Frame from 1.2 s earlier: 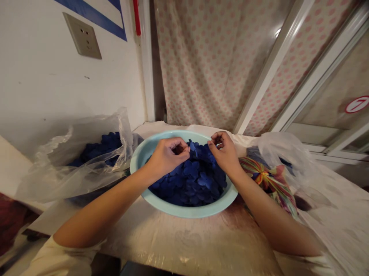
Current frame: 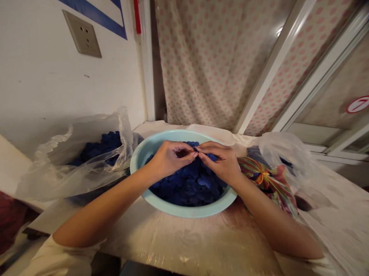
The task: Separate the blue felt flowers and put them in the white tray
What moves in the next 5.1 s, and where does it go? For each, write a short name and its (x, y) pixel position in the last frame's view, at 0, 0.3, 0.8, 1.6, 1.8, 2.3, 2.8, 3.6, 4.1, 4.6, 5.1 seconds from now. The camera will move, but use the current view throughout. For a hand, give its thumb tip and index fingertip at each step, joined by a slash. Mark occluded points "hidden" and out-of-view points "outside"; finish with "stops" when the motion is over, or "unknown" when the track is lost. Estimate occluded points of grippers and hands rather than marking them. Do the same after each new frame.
left hand: (197, 156)/(196, 157) (196, 156)/(195, 159) (195, 156)/(193, 160) (196, 156)/(195, 159) (196, 156)/(195, 160) (198, 154)/(195, 157) (193, 150)/(190, 154) (196, 151)/(194, 155) stops
right hand: (200, 154)/(195, 151) (200, 155)/(194, 154) (201, 154)/(193, 152) (200, 153)/(193, 151) (200, 152)/(195, 151) (199, 154)/(199, 156) (209, 139)/(211, 144) (196, 157)/(198, 152) (197, 155)/(200, 153) (198, 153)/(199, 156) (200, 154)/(201, 155)

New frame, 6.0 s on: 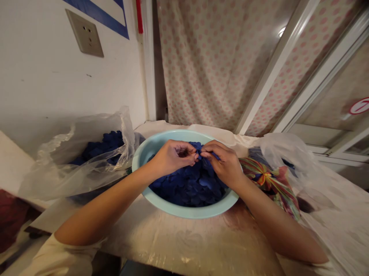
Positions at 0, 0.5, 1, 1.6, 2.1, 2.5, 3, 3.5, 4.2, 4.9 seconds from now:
right hand: (203, 153)/(200, 155) (203, 155)/(199, 159) (203, 155)/(201, 158) (203, 155)/(201, 159) (204, 156)/(201, 160) (204, 158)/(201, 162) (196, 159)/(201, 156) (196, 158)/(197, 155) (199, 155)/(199, 155) (209, 147)/(209, 149)

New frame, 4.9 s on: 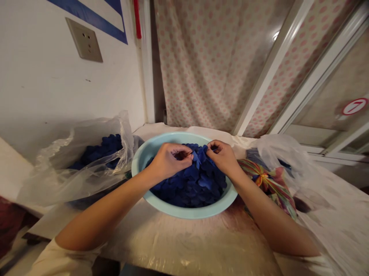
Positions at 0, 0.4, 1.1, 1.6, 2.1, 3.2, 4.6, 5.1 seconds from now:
stack of blue felt flowers: (196, 156) (192, 152) (197, 154) (198, 155) (196, 154) (189, 152) (194, 151) (191, 146)
left hand: (193, 157)/(193, 160) (187, 153)/(186, 156) (193, 159)/(191, 161) (200, 159)/(195, 165) (190, 153)/(183, 157) (186, 140)/(182, 150) (194, 156)/(193, 161) (190, 148)/(190, 154)
right hand: (207, 150)/(207, 151) (210, 147)/(210, 148) (201, 154)/(204, 156) (200, 159)/(203, 162) (211, 147)/(212, 149) (196, 165)/(193, 154) (203, 148)/(204, 152) (200, 155)/(201, 143)

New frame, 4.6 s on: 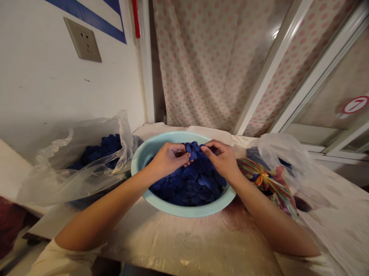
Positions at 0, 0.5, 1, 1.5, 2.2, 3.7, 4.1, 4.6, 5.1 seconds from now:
left hand: (193, 155)/(193, 160) (189, 148)/(189, 154) (189, 153)/(193, 155) (197, 155)/(194, 162) (199, 159)/(193, 163) (194, 153)/(188, 160) (195, 155)/(189, 161) (197, 157)/(191, 162) (198, 159)/(194, 166)
right hand: (203, 147)/(203, 151) (199, 155)/(200, 142) (202, 154)/(196, 152) (197, 158)/(198, 160) (196, 157)/(199, 160) (213, 140)/(212, 148) (201, 149)/(205, 154) (202, 148)/(210, 159) (205, 146)/(207, 153)

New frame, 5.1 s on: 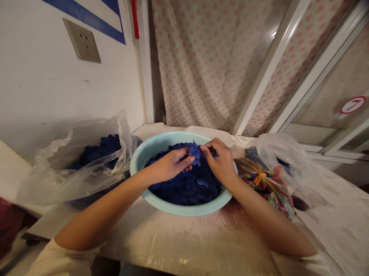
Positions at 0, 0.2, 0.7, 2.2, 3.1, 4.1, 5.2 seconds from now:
left hand: (196, 158)/(192, 166) (195, 156)/(192, 164) (194, 152)/(192, 158) (192, 154)/(191, 155) (191, 153)/(185, 157) (193, 154)/(192, 156) (195, 159)/(193, 160)
right hand: (204, 145)/(206, 153) (206, 143)/(211, 146) (196, 152)/(205, 157) (197, 154)/(196, 155) (211, 141)/(215, 144) (197, 155)/(194, 155) (197, 153)/(196, 156)

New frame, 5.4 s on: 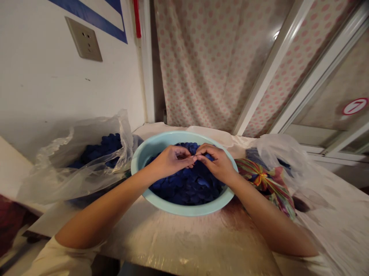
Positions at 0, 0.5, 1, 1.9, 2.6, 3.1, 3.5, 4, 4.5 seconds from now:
left hand: (198, 159)/(195, 164) (199, 161)/(197, 164) (196, 156)/(192, 160) (196, 156)/(191, 157) (195, 152)/(193, 155) (194, 153)/(198, 155) (192, 154)/(198, 156) (198, 157)/(198, 166) (196, 155)/(195, 162)
right hand: (196, 155)/(197, 159) (195, 164)/(202, 163) (213, 138)/(219, 141) (208, 143)/(210, 147) (194, 162)/(194, 153) (198, 153)/(197, 151) (199, 154)/(194, 151) (198, 158)/(198, 160) (207, 142)/(210, 146)

